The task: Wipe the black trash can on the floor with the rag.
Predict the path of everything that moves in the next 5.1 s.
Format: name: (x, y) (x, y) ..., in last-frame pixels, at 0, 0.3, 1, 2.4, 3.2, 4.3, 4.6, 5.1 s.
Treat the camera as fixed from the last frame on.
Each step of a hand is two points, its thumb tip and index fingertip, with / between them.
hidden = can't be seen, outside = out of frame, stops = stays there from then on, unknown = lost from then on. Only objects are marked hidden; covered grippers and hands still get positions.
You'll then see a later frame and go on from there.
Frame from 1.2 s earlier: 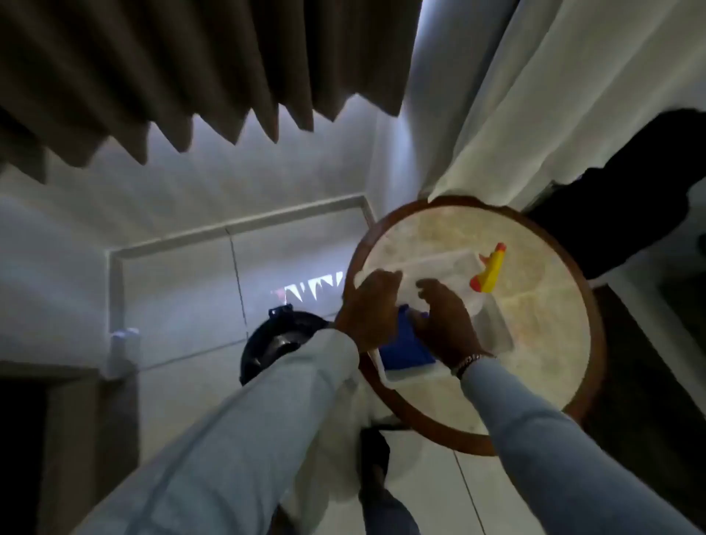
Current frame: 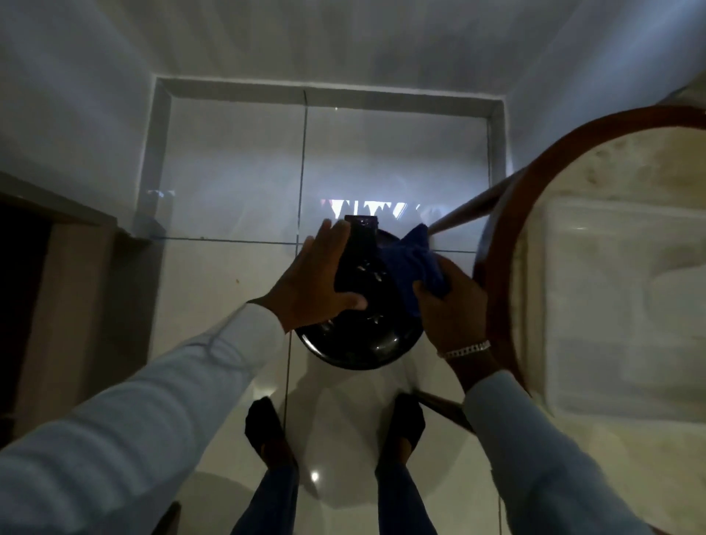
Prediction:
folded blue rag: (413, 265) (371, 266) (378, 288) (356, 312) (345, 309) (307, 280) (315, 271) (327, 278)
left hand: (368, 299)/(347, 221) (335, 332)/(332, 247) (332, 333)/(343, 250) (331, 332)/(343, 251) (384, 343)/(368, 283) (328, 288)/(303, 258) (333, 273)/(319, 250) (346, 292)/(338, 264)
right hand: (418, 280)/(418, 257) (373, 293)/(372, 270) (355, 294)/(374, 267) (332, 327)/(343, 297) (390, 271)/(395, 251) stops

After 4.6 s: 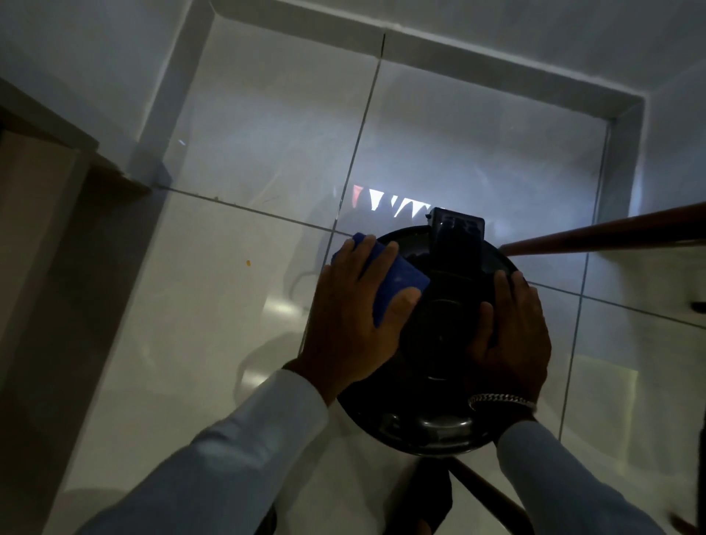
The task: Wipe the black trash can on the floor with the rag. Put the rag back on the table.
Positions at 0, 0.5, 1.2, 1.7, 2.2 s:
folded blue rag: (385, 282) (394, 297) (403, 353) (439, 324) outside
left hand: (414, 292)/(388, 247) (418, 324)/(411, 276) (438, 381)/(418, 329) (422, 320)/(414, 258) outside
right hand: (485, 304)/(504, 275) (487, 305)/(506, 275) (486, 306)/(504, 276) (525, 347)/(531, 333) outside

